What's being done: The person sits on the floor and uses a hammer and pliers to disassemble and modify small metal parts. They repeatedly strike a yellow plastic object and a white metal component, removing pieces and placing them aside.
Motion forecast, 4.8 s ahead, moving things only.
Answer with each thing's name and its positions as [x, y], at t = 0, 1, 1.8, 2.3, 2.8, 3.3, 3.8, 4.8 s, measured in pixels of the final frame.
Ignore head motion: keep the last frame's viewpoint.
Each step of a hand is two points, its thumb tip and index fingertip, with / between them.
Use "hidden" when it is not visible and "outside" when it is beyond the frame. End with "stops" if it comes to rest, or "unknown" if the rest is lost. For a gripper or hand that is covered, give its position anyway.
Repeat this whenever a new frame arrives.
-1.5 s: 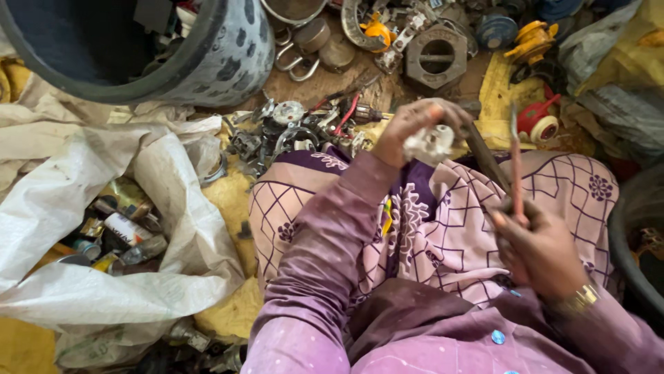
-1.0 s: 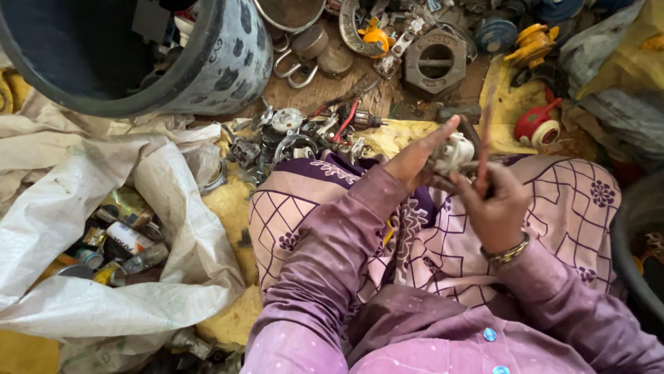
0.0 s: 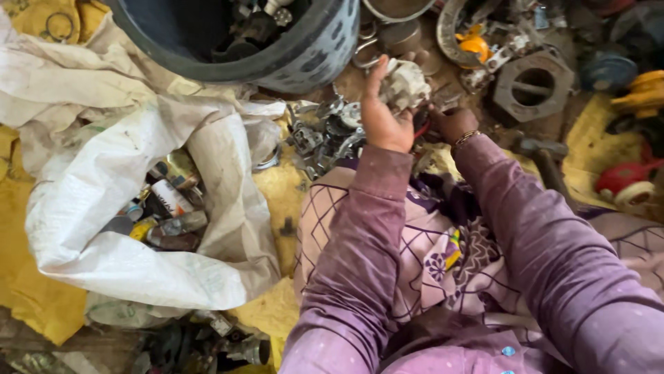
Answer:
white plastic and metal component: [404, 85] [448, 118] [466, 161] [483, 166] [487, 175] [488, 180] stops
red-handled pliers: [425, 122] [589, 235] [536, 318] [514, 276] [511, 279] [531, 303] [521, 284] [517, 286]
left hand: [380, 66]/[390, 59] [439, 89]/[454, 88] [462, 131]/[475, 127] [481, 139]/[500, 144] [486, 148]/[509, 151] [486, 156]/[508, 162] [495, 157]/[508, 161] [487, 158]/[508, 161]
right hand: [426, 102]/[439, 110] [550, 240]/[545, 243] [527, 286]/[509, 310] [521, 267]/[512, 295] [519, 272]/[505, 297] [525, 268]/[483, 286] [501, 267]/[495, 283] [537, 274]/[502, 270]

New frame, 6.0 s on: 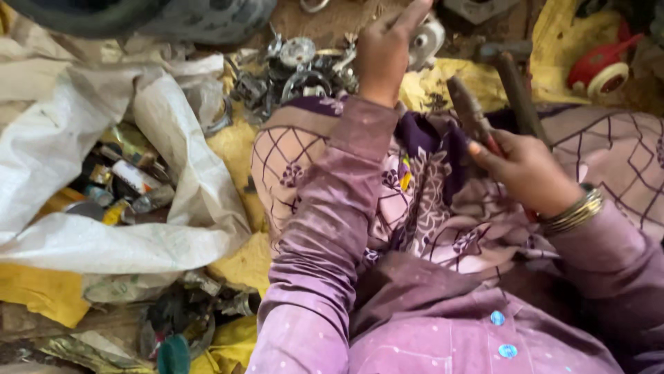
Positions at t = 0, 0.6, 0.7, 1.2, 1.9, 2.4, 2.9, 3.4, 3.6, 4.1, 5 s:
white plastic and metal component: [424, 42] [422, 32] [424, 30] [429, 32] [431, 32] [431, 32] [428, 35] [429, 42] [418, 58] [436, 23] [422, 32]
red-handled pliers: [483, 133] [464, 122] [464, 117] [456, 129] [455, 124] [456, 123] [455, 123] [452, 120] [442, 133] [477, 118] [471, 129]
left hand: [415, 9]/[420, 26] [405, 3]/[409, 5] [413, 5]/[425, 7] [421, 2]/[441, 7] [429, 2]/[444, 11] [428, 0]/[445, 13] [424, 4]/[435, 8] [448, 12]/[436, 32] [440, 29]/[416, 39] [424, 10]/outside [433, 40]/[446, 4]
right hand: [474, 146]/[471, 136] [478, 119]/[443, 124] [478, 115]/[440, 123] [471, 128]/[441, 135] [467, 122]/[433, 128] [467, 117]/[425, 129] [468, 118]/[431, 129] [448, 136]/[449, 144] [438, 145]/[439, 148] [488, 118]/[464, 141] [481, 126]/[461, 149]

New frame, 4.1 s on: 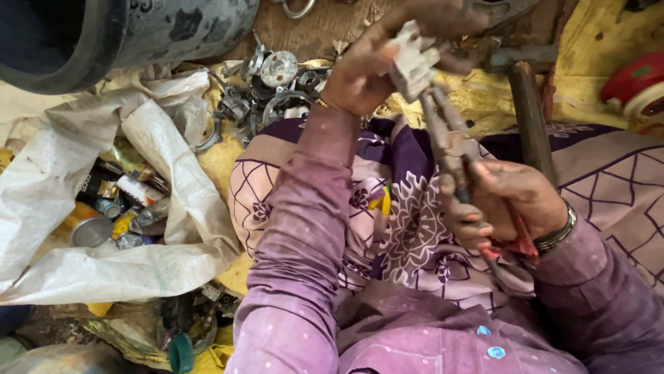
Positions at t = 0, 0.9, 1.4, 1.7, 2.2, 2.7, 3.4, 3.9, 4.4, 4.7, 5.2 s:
white plastic and metal component: [414, 62] [402, 67] [397, 92] [416, 82] [386, 59] [395, 65] [399, 72] [397, 73] [399, 73] [414, 63] [415, 80]
red-handled pliers: [464, 166] [458, 175] [439, 174] [486, 162] [450, 157] [440, 174] [441, 172] [438, 175] [442, 173] [453, 170] [446, 161]
left hand: [396, 53]/[448, 23] [411, 82]/[434, 28] [398, 44]/[389, 42] [396, 66]/[453, 4] [405, 27]/[406, 21] [408, 28]/[425, 23] [421, 45]/[440, 31] [419, 44]/[438, 32] [425, 48]/[442, 34] [413, 67]/[436, 16] [426, 57]/[391, 77]
right hand: [476, 168]/[447, 192] [470, 173]/[445, 197] [445, 182]/[432, 202] [507, 162]/[479, 190] [453, 159]/[431, 175] [452, 171]/[427, 182] [454, 175]/[416, 180] [449, 176]/[415, 180] [450, 172]/[417, 182] [456, 166]/[423, 184] [436, 176]/[447, 187]

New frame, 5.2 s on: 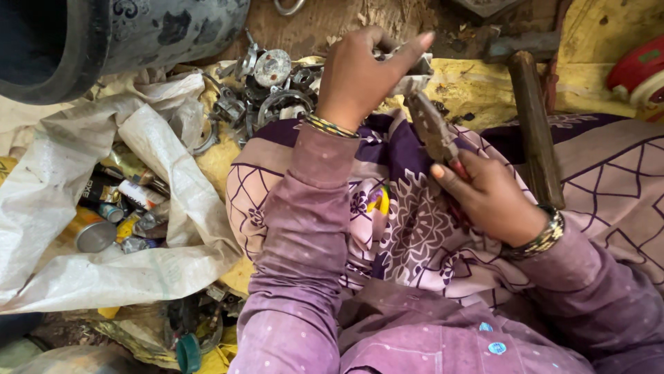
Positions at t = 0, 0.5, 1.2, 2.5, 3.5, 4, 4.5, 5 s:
white plastic and metal component: [412, 73] [427, 48] [382, 62] [409, 63] [400, 71] [403, 41] [467, 82] [461, 94]
red-handled pliers: [446, 156] [488, 142] [441, 168] [452, 166] [443, 157] [466, 127] [485, 177] [485, 177]
left hand: [422, 49]/[387, 71] [417, 69]/[430, 2] [382, 17]/[406, 39] [426, 56]/[429, 41] [426, 50]/[419, 46] [387, 3]/[394, 9] [485, 72]/[467, 50] [488, 74]/[450, 68]
right hand: [436, 171]/[448, 182] [495, 141]/[461, 169] [449, 174]/[438, 189] [445, 179]/[445, 198] [436, 177]/[443, 181] [448, 149]/[461, 114] [491, 107]/[480, 112] [468, 127]/[481, 127]

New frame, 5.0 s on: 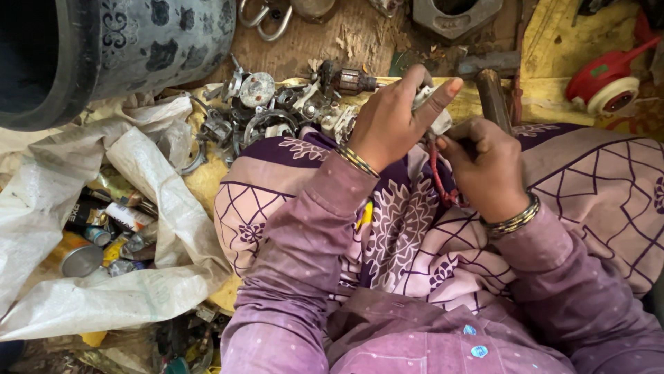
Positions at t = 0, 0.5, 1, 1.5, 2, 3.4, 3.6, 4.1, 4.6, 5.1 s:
white plastic and metal component: [433, 110] [425, 121] [431, 129] [431, 114] [427, 126] [371, 64] [371, 60] [358, 51] [332, 44] [327, 49]
red-handled pliers: [442, 175] [442, 175] [442, 175] [442, 175] [442, 175] [440, 143] [437, 139] [429, 136] [458, 124] [446, 133]
left hand: [454, 91]/[421, 87] [455, 110]/[423, 101] [460, 115]/[440, 110] [466, 111]/[423, 103] [453, 103]/[435, 106] [348, 39]/[373, 34] [342, 33]/[369, 31] [331, 28]/[353, 22] [305, 25]/[317, 12] [293, 19]/[326, 5]
right hand: [442, 140]/[454, 139] [431, 161]/[416, 164] [441, 163]/[423, 169] [438, 154]/[429, 150] [443, 158]/[418, 167] [423, 157]/[432, 137] [424, 157]/[435, 129] [422, 150]/[428, 143] [433, 152]/[438, 165] [425, 171]/[414, 144]

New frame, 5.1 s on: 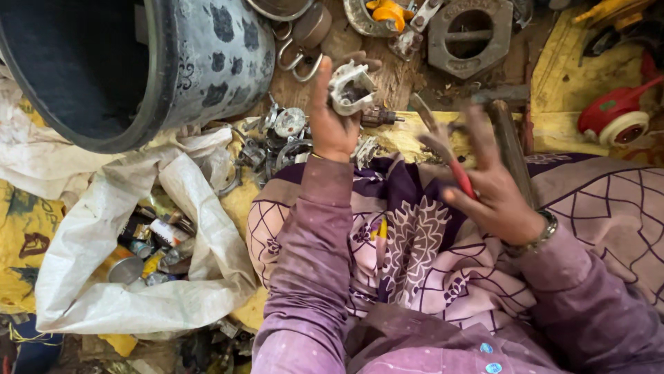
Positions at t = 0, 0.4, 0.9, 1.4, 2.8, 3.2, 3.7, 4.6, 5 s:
white plastic and metal component: [352, 89] [354, 92] [369, 98] [375, 99] [411, 117] [412, 100] [376, 92] [381, 95] [374, 112]
red-handled pliers: [448, 156] [425, 181] [419, 179] [419, 179] [438, 182] [439, 179] [427, 183] [428, 186] [426, 201]
left hand: [324, 66]/[352, 54] [330, 75]/[360, 52] [357, 73]/[377, 62] [366, 73]/[383, 67] [355, 70]/[424, 67] [378, 73]/[438, 79] [400, 83]/[393, 73] [417, 91]/[386, 72] [321, 73]/[393, 67]
right hand: [442, 196]/[431, 171] [453, 213]/[426, 210] [432, 207]/[413, 201] [433, 206]/[416, 211] [483, 201]/[423, 206] [477, 198]/[422, 202] [434, 206]/[423, 206] [429, 203]/[427, 205] [464, 212]/[442, 229]

